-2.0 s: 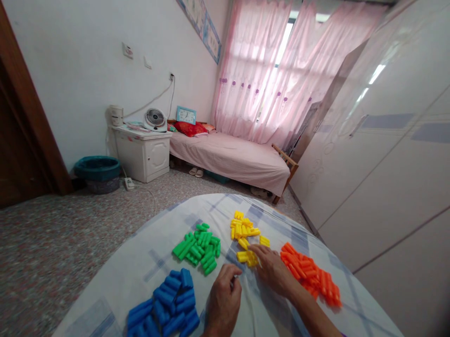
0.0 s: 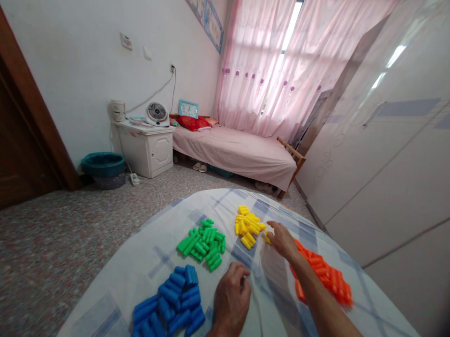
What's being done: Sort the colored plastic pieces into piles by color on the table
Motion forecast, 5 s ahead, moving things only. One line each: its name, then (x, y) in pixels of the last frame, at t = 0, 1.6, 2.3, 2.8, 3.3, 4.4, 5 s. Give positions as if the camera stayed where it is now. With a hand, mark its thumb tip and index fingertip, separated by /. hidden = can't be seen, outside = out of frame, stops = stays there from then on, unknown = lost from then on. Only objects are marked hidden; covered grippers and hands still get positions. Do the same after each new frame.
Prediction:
bunch of blue plastic pieces: (170, 304) (170, 304) (170, 304) (170, 304) (173, 319) outside outside
left hand: (243, 281)/(253, 276) (242, 280)/(250, 279) outside outside (157, 290)/(165, 270) (218, 296)/(225, 281) (228, 303)/(234, 291)

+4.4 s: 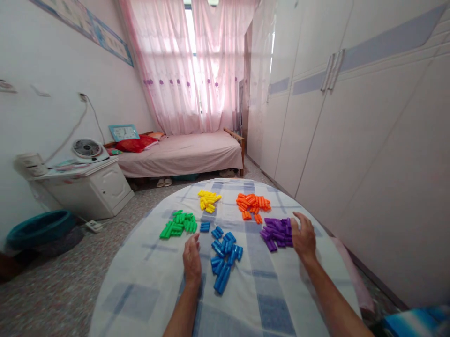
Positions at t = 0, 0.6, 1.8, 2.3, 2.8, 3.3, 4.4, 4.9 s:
bunch of blue plastic pieces: (224, 256) (215, 262) (215, 262) (215, 262) (215, 262) (215, 262) hidden hidden
bunch of purple plastic pieces: (278, 233) (246, 237) (233, 243) stops
bunch of green plastic pieces: (179, 224) (179, 224) (185, 223) (211, 231) (226, 232) (221, 236) stops
bunch of orange plastic pieces: (252, 205) (252, 205) (252, 205) (252, 205) (252, 205) (252, 205) (242, 209) (235, 213)
left hand: (193, 239)/(198, 234) (198, 239)/(204, 235) (180, 215)/(181, 212) (211, 216)/(211, 211) (224, 230)/(228, 225) (202, 236)/(205, 233) stops
right hand: (291, 221)/(289, 216) (255, 224)/(252, 222) (256, 232)/(254, 231) (253, 233)/(251, 232) (253, 233)/(249, 231) (259, 223)/(257, 221) (249, 191)/(248, 192) (230, 209)/(228, 208)

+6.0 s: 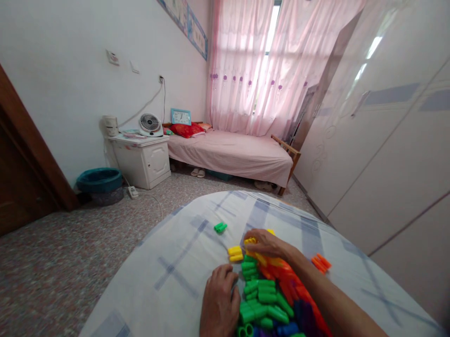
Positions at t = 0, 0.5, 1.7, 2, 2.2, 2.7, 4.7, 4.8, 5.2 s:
bunch of yellow plastic pieces: (257, 249) (292, 311) hidden hidden hidden hidden hidden hidden hidden
heap of mixed-color plastic pieces: hidden hidden outside outside outside outside outside outside (277, 328)
left hand: (232, 288)/(241, 281) (228, 281)/(234, 270) (274, 275)/(277, 273) outside/(305, 331) (236, 317)/(239, 292) (259, 334)/(248, 292) (295, 295)/(292, 280) (285, 284)/(283, 270) (238, 308)/(229, 274)
right hand: (246, 246)/(244, 244) (307, 271)/(294, 259) (286, 297)/(275, 282) outside/(317, 330) outside/(365, 318) outside/(327, 319) (312, 333)/(308, 304) (326, 324)/(320, 297) (344, 320)/(333, 298)

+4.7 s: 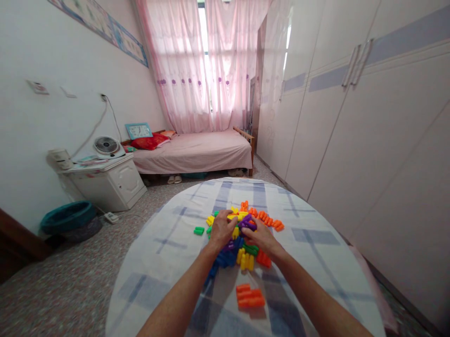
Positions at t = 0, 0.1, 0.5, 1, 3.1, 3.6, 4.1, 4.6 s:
heap of mixed-color plastic pieces: (239, 239) (238, 241) (237, 242) (237, 244) (236, 243) (235, 244) (236, 251) (239, 258)
left hand: (235, 217)/(235, 212) (229, 215)/(230, 210) (213, 242)/(206, 230) (238, 234)/(230, 223) (218, 204)/(219, 201) (227, 204)/(230, 205) (234, 225)/(239, 220) outside/(244, 295)
right hand: (243, 229)/(244, 221) (249, 223)/(251, 216) (266, 222)/(265, 217) (248, 226)/(246, 223) (254, 205)/(251, 206) (232, 201)/(230, 201) (235, 223)/(229, 216) outside/(245, 295)

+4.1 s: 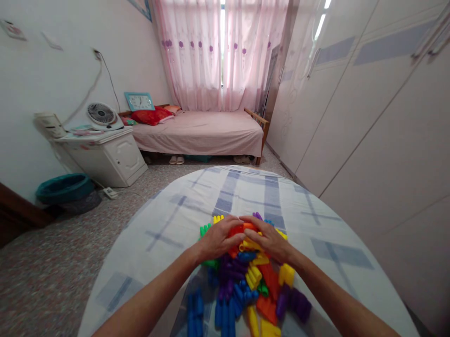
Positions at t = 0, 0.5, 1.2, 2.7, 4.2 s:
heap of mixed-color plastic pieces: (245, 270) (248, 277) (246, 270) (244, 264) (237, 244)
left hand: (245, 235)/(250, 227) outside/(254, 336) (236, 242)/(238, 229) outside/(229, 272) (209, 231)/(208, 221)
right hand: (246, 231)/(238, 219) outside/(255, 336) (247, 248)/(239, 233) outside/(269, 282) (268, 233)/(265, 224)

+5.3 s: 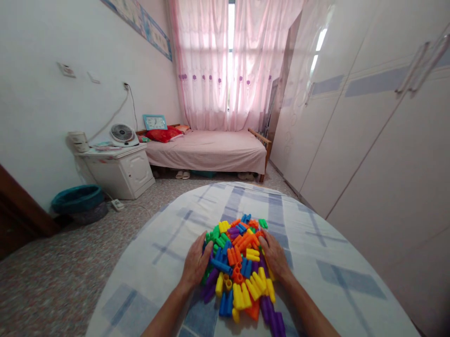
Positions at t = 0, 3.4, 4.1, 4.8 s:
heap of mixed-color plastic pieces: (238, 264) (225, 256) stops
left hand: (210, 243)/(209, 233) (193, 257)/(188, 243) (186, 257)/(189, 248) (191, 258)/(193, 250)
right hand: (263, 239)/(259, 230) (255, 268)/(255, 252) (279, 315)/(270, 297) (279, 315)/(271, 297)

